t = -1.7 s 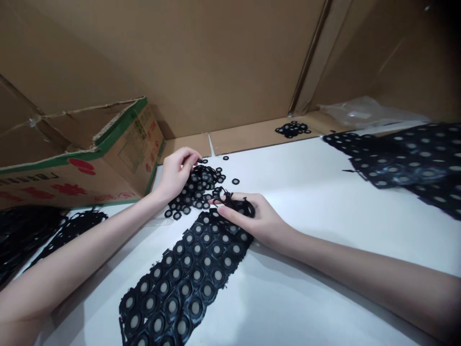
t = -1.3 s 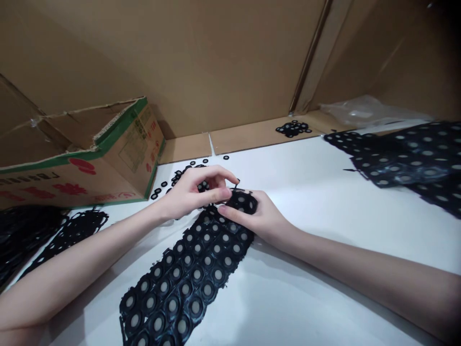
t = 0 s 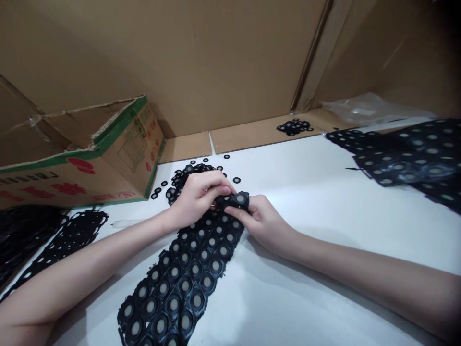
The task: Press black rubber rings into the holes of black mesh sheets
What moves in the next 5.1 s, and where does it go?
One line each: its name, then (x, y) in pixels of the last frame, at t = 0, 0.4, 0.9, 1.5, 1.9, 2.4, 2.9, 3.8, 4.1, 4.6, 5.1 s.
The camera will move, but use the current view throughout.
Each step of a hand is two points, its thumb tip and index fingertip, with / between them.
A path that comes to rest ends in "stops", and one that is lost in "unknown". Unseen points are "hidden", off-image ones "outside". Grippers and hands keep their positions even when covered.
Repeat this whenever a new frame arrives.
black rubber mesh sheet: (186, 269) (186, 267) (187, 268) (187, 270) (188, 270) (187, 269) (186, 275) (185, 273) (189, 273) (197, 263) (207, 257)
left hand: (230, 186)/(235, 196) (222, 162)/(224, 171) (206, 160)/(219, 160) (241, 182)/(244, 193) (209, 145)/(213, 154) (221, 179)/(225, 173) (232, 201)/(241, 194) (238, 193)/(241, 198) (224, 168)/(228, 181) (202, 164)/(203, 164) (228, 192)/(230, 184)
right hand: (225, 207)/(238, 219) (222, 201)/(217, 207) (224, 199)/(223, 204) (225, 204)/(253, 214) (223, 202)/(221, 211) (222, 203)/(220, 204) (220, 209)/(236, 214) (222, 209)/(251, 216) (223, 208)/(238, 215) (227, 195)/(225, 197) (225, 205)/(231, 200)

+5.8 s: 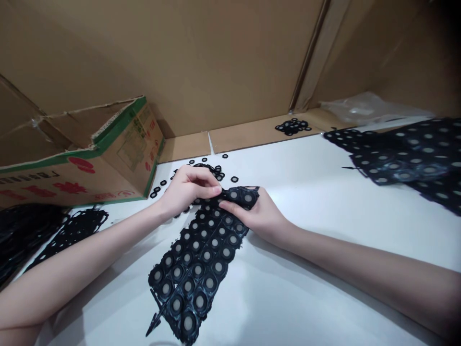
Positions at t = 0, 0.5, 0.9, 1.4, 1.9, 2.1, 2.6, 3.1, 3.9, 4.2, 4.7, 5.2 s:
left hand: (223, 190)/(219, 194) (222, 186)/(221, 188) (217, 192)/(216, 191) (220, 203)/(225, 187) (218, 194)/(221, 192) (220, 195)/(223, 191) (221, 186)/(226, 190) (221, 181)/(221, 188) (218, 182)/(224, 186) (217, 174)/(224, 179) (221, 185)/(224, 181) (205, 159)/(204, 162)
right hand: (218, 206)/(230, 208) (221, 198)/(222, 200) (219, 203)/(227, 210) (221, 199)/(223, 201) (221, 199)/(220, 200) (222, 199)/(222, 200) (222, 200)/(224, 200) (222, 202)/(223, 204) (223, 200)/(225, 202) (222, 200)/(225, 200) (223, 198)/(223, 190) (222, 201)/(224, 194)

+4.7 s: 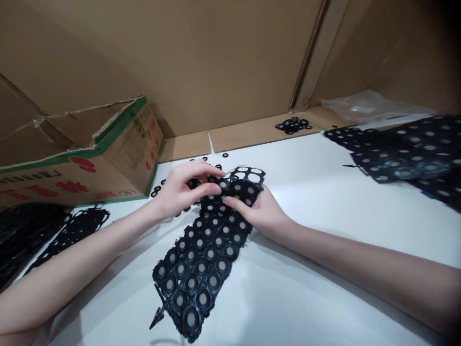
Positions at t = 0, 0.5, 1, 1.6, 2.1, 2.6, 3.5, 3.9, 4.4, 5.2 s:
left hand: (222, 184)/(225, 180) (205, 158)/(205, 161) (205, 166)/(214, 163) (250, 190)/(247, 198) (246, 176)/(242, 192) (232, 155)/(231, 170) (224, 192)/(224, 183) (217, 191)/(218, 192) (223, 193)/(221, 194) (210, 164)/(211, 170)
right hand: (224, 197)/(224, 189) (223, 200)/(225, 193) (221, 196)/(222, 190) (226, 199)/(220, 205) (224, 203)/(227, 210) (223, 202)/(220, 210) (222, 193)/(227, 195) (221, 200)/(223, 198) (221, 198)/(224, 198) (219, 204)/(222, 204)

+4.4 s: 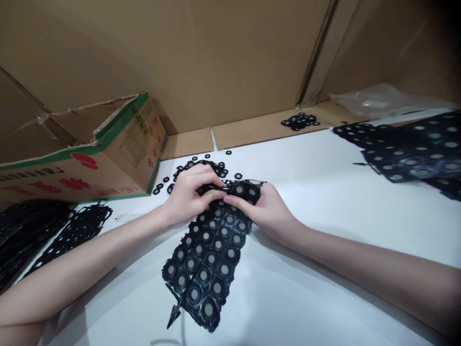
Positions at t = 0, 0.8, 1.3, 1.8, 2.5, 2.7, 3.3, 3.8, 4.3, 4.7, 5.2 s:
black rubber mesh sheet: (211, 248) (211, 250) (211, 252) (217, 249) (221, 248) (221, 247) (223, 246) (226, 243) stops
left hand: (225, 191)/(223, 192) (212, 161)/(213, 167) (204, 165)/(211, 165) (244, 192)/(254, 192) (207, 143)/(210, 148) (202, 163)/(207, 160) (225, 188)/(227, 183) (226, 200)/(231, 183) (218, 190)/(225, 196) (215, 194)/(224, 200) (227, 194)/(230, 186)
right hand: (223, 196)/(226, 197) (222, 203)/(225, 202) (221, 205)/(223, 194) (229, 201)/(231, 208) (225, 197)/(220, 204) (228, 188)/(226, 196) (220, 201)/(225, 197) (224, 197)/(226, 194) (224, 200)/(224, 201) (226, 202)/(221, 202) (225, 201)/(225, 202)

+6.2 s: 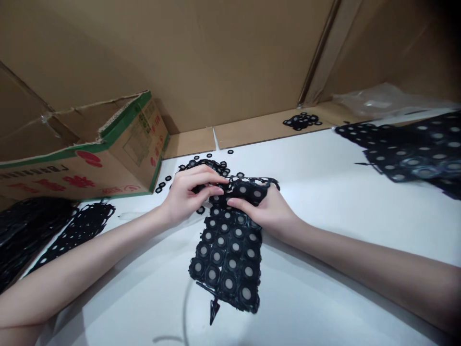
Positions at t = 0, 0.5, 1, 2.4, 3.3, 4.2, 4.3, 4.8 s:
left hand: (223, 188)/(229, 185) (216, 166)/(219, 169) (203, 166)/(211, 162) (201, 144)/(205, 146) (226, 189)/(231, 191) (229, 185)/(229, 197) (229, 184)/(230, 194) (225, 187)/(230, 190)

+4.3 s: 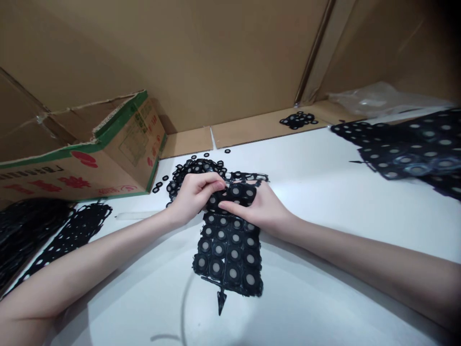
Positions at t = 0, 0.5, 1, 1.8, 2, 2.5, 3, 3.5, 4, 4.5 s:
black rubber ring: hidden hidden hidden hidden hidden (214, 174) (187, 142) hidden hidden hidden
left hand: (224, 182)/(226, 192) (221, 186)/(226, 189) (220, 187)/(228, 186) (224, 186)/(232, 191) (220, 175)/(226, 183) (214, 165)/(216, 168) (187, 133)/(188, 140) (193, 163)/(203, 158) (210, 178)/(217, 173) (210, 180)/(218, 174)
right hand: (221, 203)/(223, 195) (221, 202)/(223, 195) (219, 201)/(221, 187) (219, 206)/(224, 197) (220, 204)/(222, 193) (220, 200)/(219, 182) (221, 205)/(224, 195) (219, 201)/(218, 186) stops

